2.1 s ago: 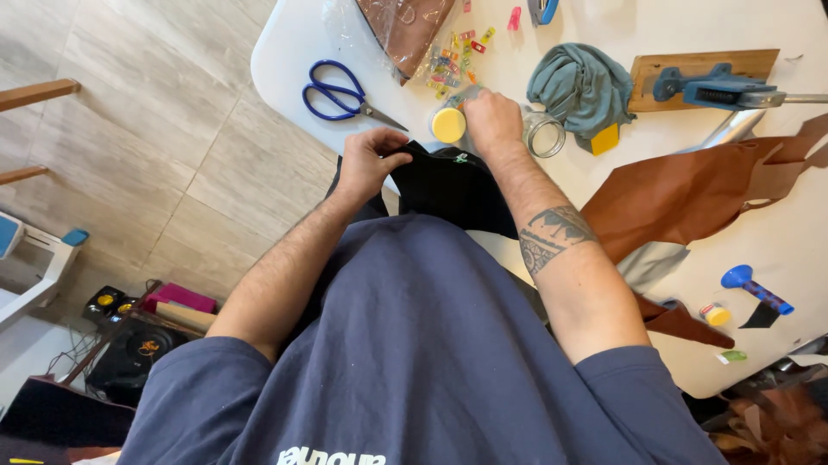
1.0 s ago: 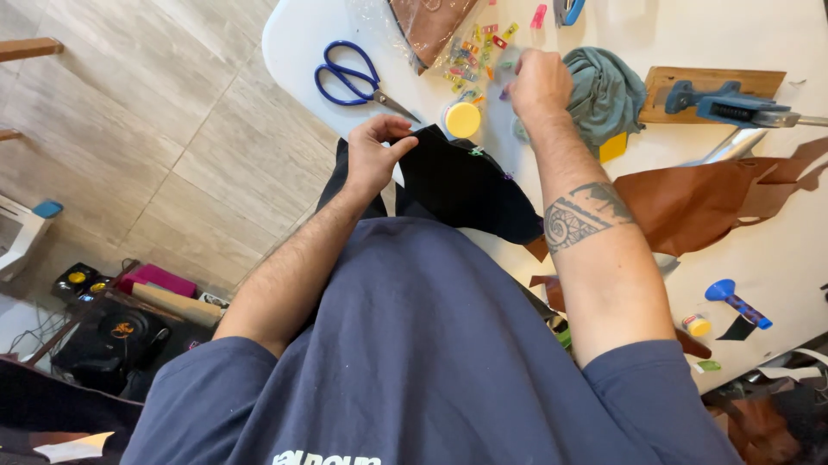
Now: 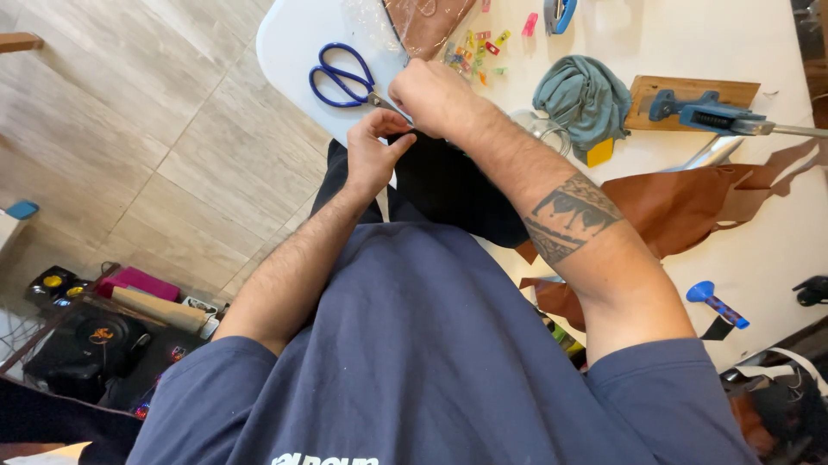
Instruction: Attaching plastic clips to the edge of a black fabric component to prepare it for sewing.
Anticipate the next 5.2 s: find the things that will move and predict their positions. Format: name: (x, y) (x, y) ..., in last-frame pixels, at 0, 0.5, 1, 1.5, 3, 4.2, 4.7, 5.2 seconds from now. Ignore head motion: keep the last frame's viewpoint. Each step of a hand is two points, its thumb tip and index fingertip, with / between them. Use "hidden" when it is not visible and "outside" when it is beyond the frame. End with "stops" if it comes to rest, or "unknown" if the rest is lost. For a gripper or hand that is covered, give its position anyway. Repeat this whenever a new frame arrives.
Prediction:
black fabric piece: (453, 187) (461, 187) (459, 196) (455, 187) (424, 184) (435, 175) (466, 187) (463, 196)
purple plastic clip: (411, 124) hidden hidden hidden hidden (375, 121) (387, 142) (387, 142)
left hand: (414, 137)/(405, 124) (427, 157)/(442, 107) (425, 146)/(447, 128) (424, 151)/(434, 133) (417, 149)/(423, 127) (400, 127)/(399, 117) (499, 198)/(509, 183) (506, 197)/(498, 193)
right hand: (424, 108)/(412, 112) (459, 152)/(471, 128) (446, 149)/(451, 141) (480, 129)/(480, 119) (429, 144)/(450, 151) (436, 146)/(446, 132) (532, 212)/(539, 206) (529, 217)/(533, 214)

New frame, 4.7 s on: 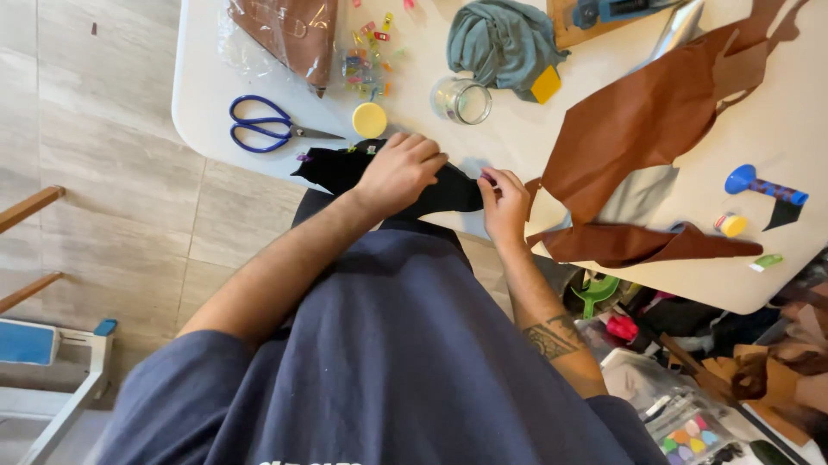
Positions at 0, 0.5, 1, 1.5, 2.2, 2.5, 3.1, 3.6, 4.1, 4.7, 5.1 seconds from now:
black fabric piece: (395, 181) (406, 188) (419, 190) (425, 182) (401, 181) (401, 185) (403, 183) (457, 186) (457, 186) (400, 184) (394, 186)
orange plastic clip: hidden hidden hidden hidden (454, 177) (473, 173) (453, 167) (464, 183) stops
light green plastic clip: hidden hidden hidden hidden hidden hidden hidden hidden (555, 171) (526, 176) (497, 183)
left hand: (438, 177)/(440, 159) (461, 169)/(452, 169) (400, 109)/(402, 119) (391, 92)/(395, 94) (459, 182)/(459, 169) (443, 169)/(457, 149) (438, 165)/(447, 145) (384, 96)/(391, 81) (488, 162)/(478, 158) (452, 182)/(460, 172) (451, 189)/(471, 171)
right hand: (480, 176)/(485, 168) (480, 183)/(483, 178) (499, 183)/(503, 178) (524, 189)/(521, 185) (479, 196)/(480, 187) (473, 172)/(477, 168) (453, 175)/(462, 164) (519, 179)/(521, 180) (481, 170)/(490, 155) (504, 169)/(505, 163) (481, 180)/(484, 174)

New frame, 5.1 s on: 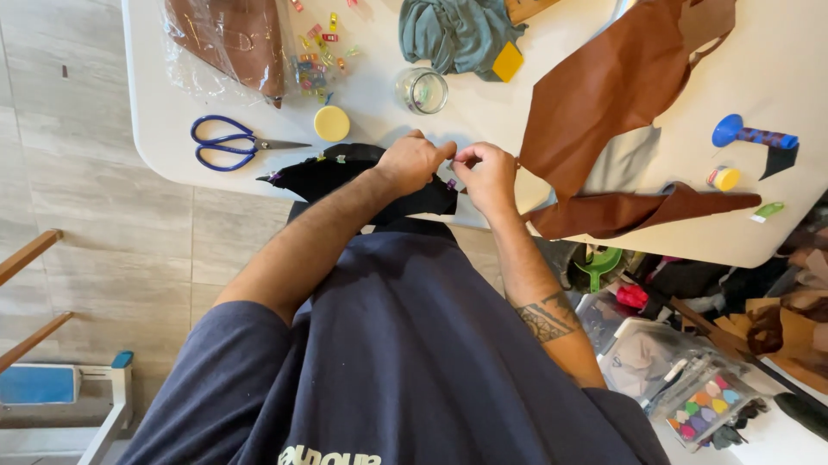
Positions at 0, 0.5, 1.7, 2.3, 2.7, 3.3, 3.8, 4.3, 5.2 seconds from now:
black fabric piece: (360, 181) (358, 185) (361, 184) (362, 187) (366, 192) (373, 191) (388, 184) stops
purple plastic clip: (272, 177) (272, 177) (272, 177) (272, 177) (272, 177) (274, 151) (300, 135) (287, 129) (281, 146)
light green plastic clip: (452, 161) (431, 178) (455, 184) stops
left hand: (429, 177)/(446, 155) (428, 182)/(441, 154) (433, 184)/(450, 159) (436, 185)/(453, 161) (366, 215)/(355, 188) (287, 164)/(269, 143) (306, 145)/(293, 126) (294, 142)/(278, 122) (292, 152)/(279, 138)
right hand: (455, 163)/(457, 156) (441, 174)/(450, 170) (457, 183)/(463, 171) (447, 183)/(458, 177) (446, 162)/(450, 160) (459, 168)/(461, 164) (494, 170)/(479, 177) (468, 188)/(480, 201) (473, 164)/(478, 176)

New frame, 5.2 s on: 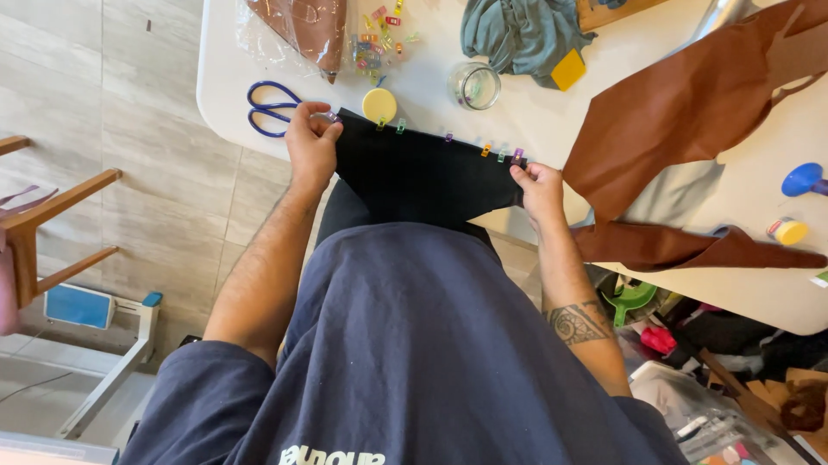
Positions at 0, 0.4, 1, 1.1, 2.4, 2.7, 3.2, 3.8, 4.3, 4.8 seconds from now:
black fabric piece: (422, 174) (422, 170) (423, 172) (423, 175) (476, 164) (476, 164) (446, 178) (429, 172) (431, 176) (441, 153)
purple plastic clip: (329, 116) (330, 107) (331, 123) (332, 134) (344, 149) stops
pale green translucent clip: hidden hidden hidden hidden (471, 179) (482, 234) (488, 240) (500, 192) (497, 183) (504, 173)
left hand: (338, 124)/(328, 108) (335, 114)/(329, 97) (350, 133)/(329, 104) (361, 149)/(333, 106) (466, 178)/(466, 177) (479, 235)/(481, 212) (503, 177)/(503, 184) (496, 170)/(505, 177) (502, 179)/(502, 180) (417, 63)/(412, 65)
right hand: (515, 166)/(518, 179) (511, 158)/(514, 169) (512, 152)/(514, 163) (513, 152)/(515, 163) (476, 233)/(487, 217) (483, 242)/(491, 233) (486, 241)/(489, 235) (494, 194)/(508, 208) (492, 183)/(503, 188) (495, 211)/(501, 205)

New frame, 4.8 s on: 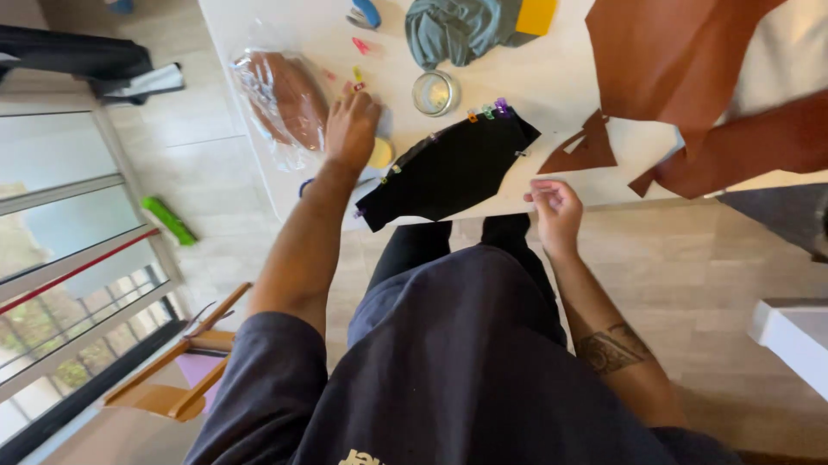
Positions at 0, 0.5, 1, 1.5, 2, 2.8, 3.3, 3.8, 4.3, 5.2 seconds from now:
black fabric piece: (450, 168) (450, 168) (450, 168) (430, 174) (457, 198) (540, 176) (534, 184) (552, 187) (551, 184) (529, 193)
orange translucent clip: hidden (379, 121) (421, 239) hidden hidden hidden hidden hidden (609, 162) (584, 148)
left hand: (375, 109)/(373, 113) (391, 131)/(386, 126) (426, 239)/(414, 242) (399, 210)/(381, 214) (400, 221)/(391, 214) (582, 156)/(596, 131) (560, 156)/(567, 145) (569, 155)/(565, 159) (569, 151)/(561, 159) (575, 154)/(570, 160)
right hand: (532, 190)/(534, 181) (495, 218)/(494, 206) (427, 240)/(421, 229) (397, 156)/(390, 152) (473, 170)/(473, 173) (582, 174)/(602, 146) (573, 163)/(582, 155) (640, 165)/(630, 153) (610, 160)/(608, 158) (590, 167)/(590, 150)

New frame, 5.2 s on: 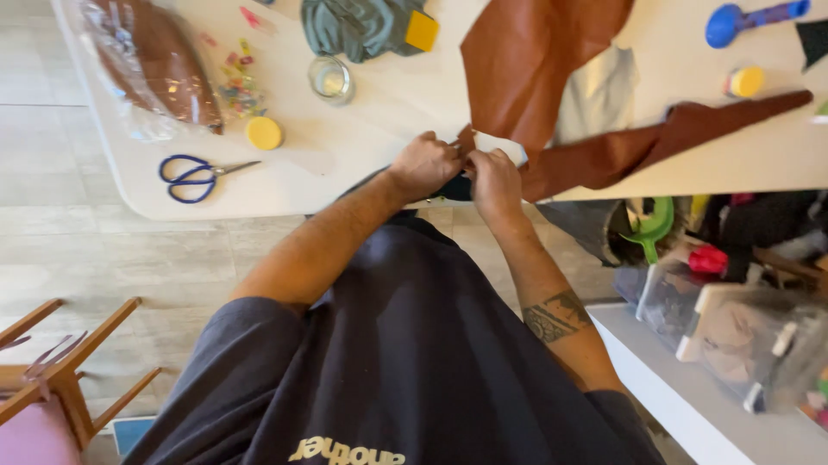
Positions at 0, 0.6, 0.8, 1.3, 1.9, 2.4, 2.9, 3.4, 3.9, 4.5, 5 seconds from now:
black fabric piece: (420, 191) (393, 181) (393, 181) (393, 181) (393, 181) (431, 186) (423, 187) (407, 179) (407, 179) (407, 179) (428, 182)
orange translucent clip: (464, 159) (475, 173) (475, 173) (475, 173) (475, 173) (475, 173) (475, 173) (475, 173) (475, 173) (475, 173) hidden
pale lilac translucent clip: hidden hidden hidden (289, 97) (460, 189) (479, 166) (467, 172) (469, 163) (469, 163) (469, 163) hidden
small translucent plastic clip: hidden hidden hidden hidden hidden hidden hidden hidden hidden (423, 195) (463, 156)
left hand: (458, 162)/(454, 167) (266, 97)/(272, 91) (273, 97)/(278, 90) (291, 105)/(297, 93) (464, 193)/(456, 183) (450, 164)/(484, 138) (449, 165)/(477, 138) (277, 90)/(271, 86) (254, 50)/(257, 56) (426, 199)/(420, 190) (444, 159)/(462, 129)
right hand: (469, 175)/(469, 161) (486, 205)/(488, 194) (480, 209)/(480, 201) (474, 206)/(472, 199) (464, 193)/(466, 185) (478, 166)/(484, 165) (471, 169)/(476, 171) (500, 190)/(499, 187) (474, 183)/(471, 180) (421, 203)/(428, 195) (465, 159)/(477, 162)

